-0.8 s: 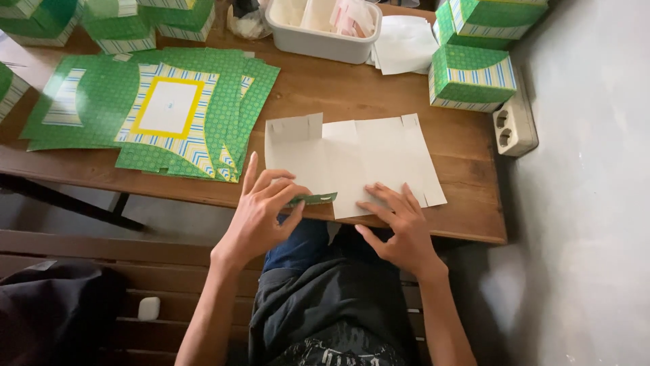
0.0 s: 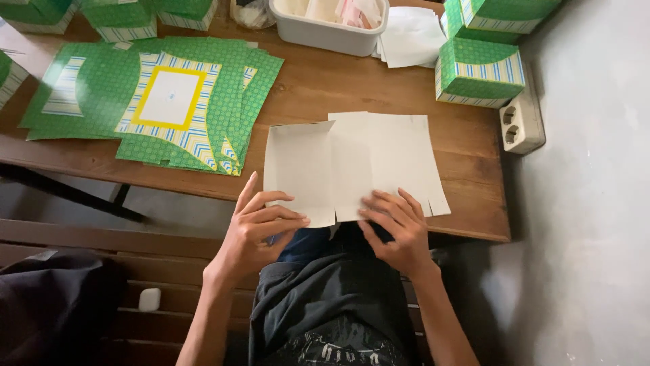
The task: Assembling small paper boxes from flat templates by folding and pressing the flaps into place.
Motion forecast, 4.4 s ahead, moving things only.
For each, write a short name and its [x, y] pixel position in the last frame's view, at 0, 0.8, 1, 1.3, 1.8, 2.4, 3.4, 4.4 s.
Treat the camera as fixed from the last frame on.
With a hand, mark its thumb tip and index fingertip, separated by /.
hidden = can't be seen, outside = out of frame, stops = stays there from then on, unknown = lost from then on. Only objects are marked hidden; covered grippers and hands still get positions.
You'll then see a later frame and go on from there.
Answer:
green and white paper box template: [352, 170] [340, 161] [340, 158] [343, 156] [345, 151] [353, 147] [340, 146] [336, 150]
left hand: [297, 226]/[306, 227] [314, 218]/[325, 218] [320, 213]/[333, 210] [316, 211]/[324, 208] [327, 204]/[329, 201] [350, 183]/[335, 189] [342, 182]/[339, 180] [341, 180]/[344, 187]
right hand: [357, 222]/[358, 213] [337, 199]/[341, 194] [331, 198]/[333, 194] [327, 198]/[326, 197] [332, 196]/[333, 183] [349, 193]/[354, 189] [350, 193]/[351, 193] [353, 189]/[349, 194]

